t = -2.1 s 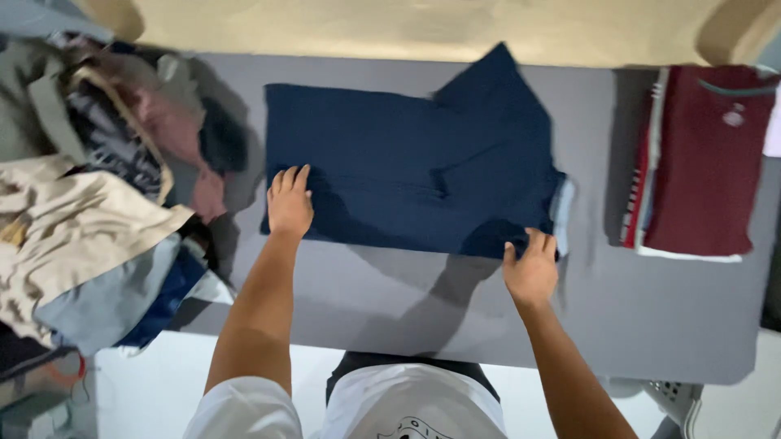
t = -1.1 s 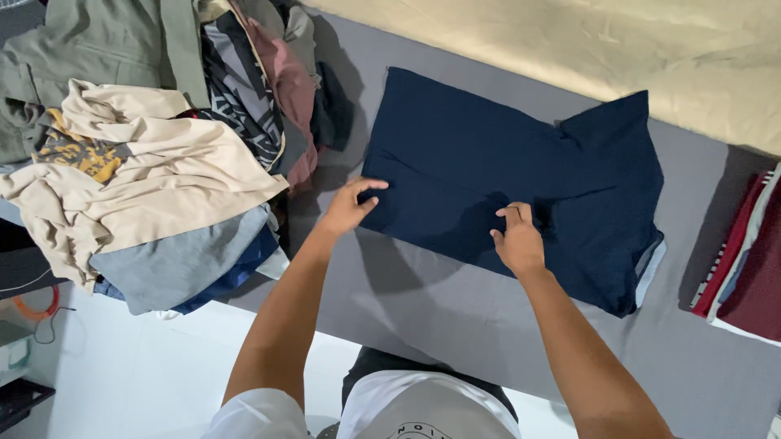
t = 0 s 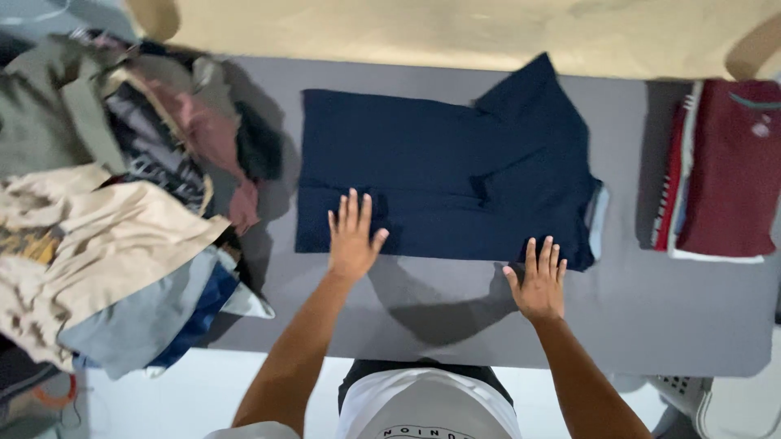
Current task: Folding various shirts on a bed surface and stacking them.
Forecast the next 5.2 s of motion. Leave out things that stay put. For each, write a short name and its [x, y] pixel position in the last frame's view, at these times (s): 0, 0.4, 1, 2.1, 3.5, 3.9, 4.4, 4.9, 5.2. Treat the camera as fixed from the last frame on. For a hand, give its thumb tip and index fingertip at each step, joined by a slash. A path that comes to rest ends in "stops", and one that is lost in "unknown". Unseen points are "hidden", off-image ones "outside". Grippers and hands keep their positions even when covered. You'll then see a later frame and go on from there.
navy polo shirt: [449, 177] [450, 182] [448, 182] [445, 178] [440, 214] stops
left hand: [383, 228]/[363, 195] [402, 242]/[378, 203] [485, 192]/[474, 181] [406, 164]/[401, 156] [302, 219]/[287, 220] [305, 232]/[281, 219] [508, 231]/[500, 198] [520, 244]/[515, 196] [521, 246]/[512, 197]
right hand: [505, 269]/[534, 240] [559, 285]/[589, 261] [544, 175]/[559, 157] [560, 179]/[570, 173] [575, 237]/[584, 239] [547, 247]/[554, 241] [559, 250]/[570, 217] [580, 207]/[590, 188] [579, 210]/[591, 186]

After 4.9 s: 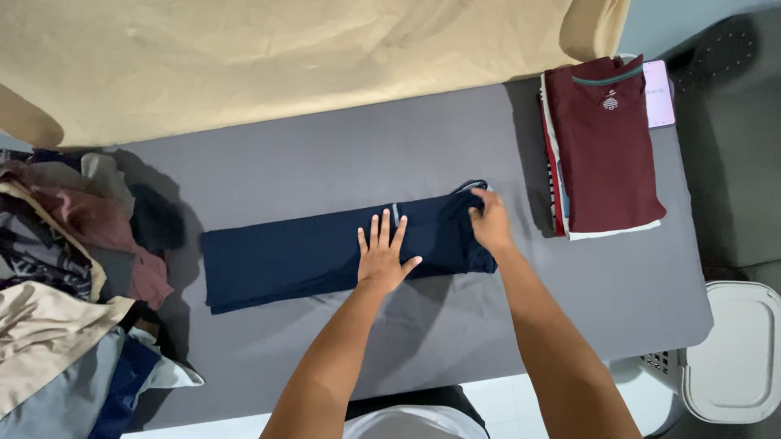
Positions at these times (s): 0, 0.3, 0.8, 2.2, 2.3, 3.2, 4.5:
navy polo shirt: [351, 250] [350, 251] [356, 249] [349, 258] [348, 258] [420, 237] [439, 241]
left hand: [421, 260]/[403, 217] [422, 261]/[402, 218] [286, 268]/[248, 259] [231, 304]/[205, 259] [234, 304]/[207, 255] [459, 276]/[446, 220] [436, 339]/[431, 326]
right hand: [473, 208]/[474, 189] [475, 211]/[476, 187] [397, 248]/[413, 211] [346, 284]/[368, 250] [348, 282]/[373, 250] [477, 219]/[468, 213] [461, 221]/[461, 223]

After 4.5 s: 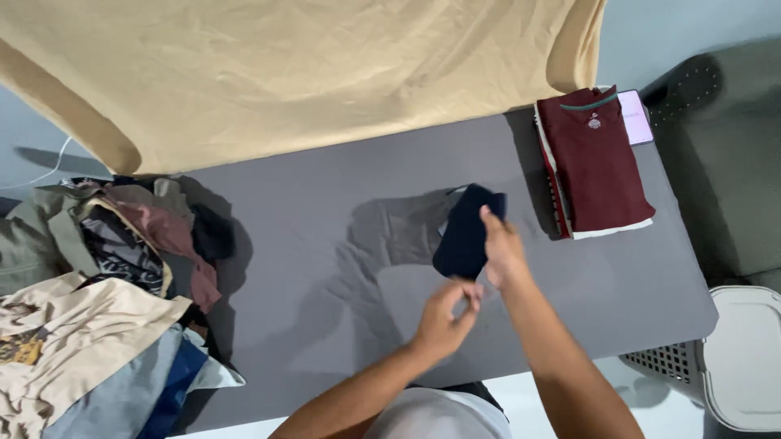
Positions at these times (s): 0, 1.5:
navy polo shirt: [469, 232] [591, 202]
left hand: [475, 303]/[471, 291] [561, 141]/[578, 131]
right hand: [487, 209]/[486, 219] [636, 264]/[621, 261]

